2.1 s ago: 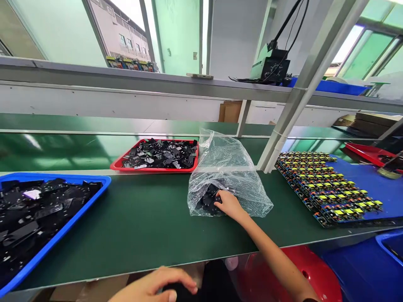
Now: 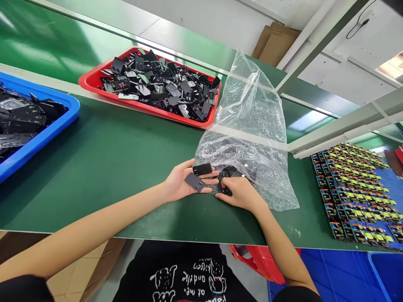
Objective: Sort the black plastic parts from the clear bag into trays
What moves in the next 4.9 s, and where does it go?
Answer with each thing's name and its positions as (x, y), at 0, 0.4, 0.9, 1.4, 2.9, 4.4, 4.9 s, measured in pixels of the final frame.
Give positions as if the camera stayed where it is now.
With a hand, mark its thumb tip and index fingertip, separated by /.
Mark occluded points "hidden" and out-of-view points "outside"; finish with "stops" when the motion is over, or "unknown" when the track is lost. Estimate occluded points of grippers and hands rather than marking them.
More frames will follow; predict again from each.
flat black plastic plate: (195, 182) (196, 182) (198, 183) (194, 178) (190, 172) hidden hidden
flat black plastic plate: (202, 169) (203, 169) (206, 170) (202, 165) (197, 159) hidden hidden
flat black plastic plate: hidden (217, 186) (211, 182) (208, 172) (201, 166) hidden hidden
left hand: (197, 161)/(214, 168) (197, 159)/(214, 167) (197, 160)/(214, 169) (191, 154)/(212, 163) (183, 148)/(207, 156) (202, 201)/(201, 184) (51, 140)/(44, 133)
right hand: (217, 194)/(224, 191) (224, 187)/(226, 192) (219, 188)/(215, 183) (228, 177)/(226, 170) (225, 178)/(223, 172) unknown

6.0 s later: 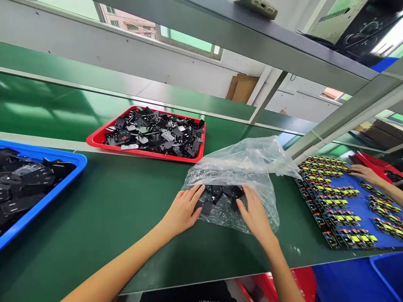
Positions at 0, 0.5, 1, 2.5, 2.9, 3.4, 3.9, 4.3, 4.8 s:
handful of black plastic parts: (217, 194) (217, 194) (206, 184) (203, 204) (197, 209) (197, 202) (194, 206) (196, 205) (193, 206)
left hand: (199, 206)/(205, 188) (199, 206)/(205, 190) (197, 203)/(204, 186) (201, 201)/(207, 194) (196, 197)/(202, 197) (191, 194)/(197, 194) (189, 191)/(197, 191) stops
right hand: (237, 200)/(238, 187) (219, 201)/(231, 178) (200, 190)/(205, 170) (195, 216)/(203, 188) (193, 213)/(199, 195) (197, 206)/(203, 187) (212, 196)/(211, 191) (203, 206)/(207, 186) (212, 191)/(212, 189)

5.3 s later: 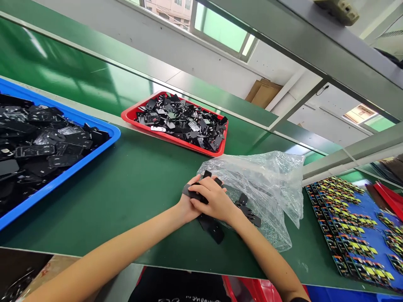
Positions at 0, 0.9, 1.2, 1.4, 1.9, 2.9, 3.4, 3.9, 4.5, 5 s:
flat black plastic plate: hidden (223, 177) (227, 171) (218, 180) (219, 177) (220, 171) (238, 182) (237, 178) (236, 173) (238, 176)
flat black plastic plate: hidden (186, 186) (186, 186) (186, 187) (188, 185) (181, 182) (187, 185) (195, 185) (216, 169) (215, 175)
left hand: (200, 173)/(218, 179) (202, 178)/(212, 174) (202, 178)/(214, 175) (203, 178)/(216, 176) (206, 179)/(217, 179) (199, 172)/(211, 171) (204, 176)/(216, 175) unknown
right hand: (192, 197)/(187, 192) (210, 195)/(203, 185) (220, 191)/(218, 176) (225, 183)/(223, 164) (226, 178)/(219, 179) (227, 171)/(222, 171) (227, 167)/(226, 170) (203, 189)/(200, 182) (224, 174)/(220, 165) (226, 176)/(221, 167)

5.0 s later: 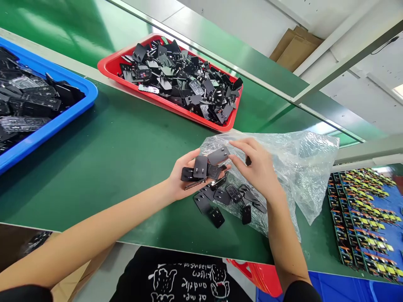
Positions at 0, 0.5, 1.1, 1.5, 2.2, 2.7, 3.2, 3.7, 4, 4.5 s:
handful of black plastic parts: (200, 173) (199, 180) (210, 183) (211, 181) (210, 180) (209, 180) (209, 178) (211, 171) stops
flat black plastic plate: (218, 156) (219, 161) (221, 166) (220, 166) (220, 162) (224, 159) (273, 157) hidden hidden hidden
flat black plastic plate: (200, 166) (211, 165) (197, 201) (191, 246) hidden hidden hidden hidden hidden outside
left hand: (203, 150)/(222, 156) (207, 154)/(216, 166) (215, 161)/(232, 174) (215, 163)/(229, 170) (217, 166)/(226, 166) (214, 160)/(229, 165) (213, 158)/(228, 164) (210, 156)/(226, 161) stops
right hand: (231, 157)/(226, 145) (217, 170)/(211, 170) (233, 164)/(226, 167) (232, 163)/(225, 167) (228, 161)/(225, 163) (230, 159)/(229, 160) (294, 134)/(254, 126) (204, 290)/(200, 283) (197, 260)/(196, 247) (213, 284)/(212, 291)

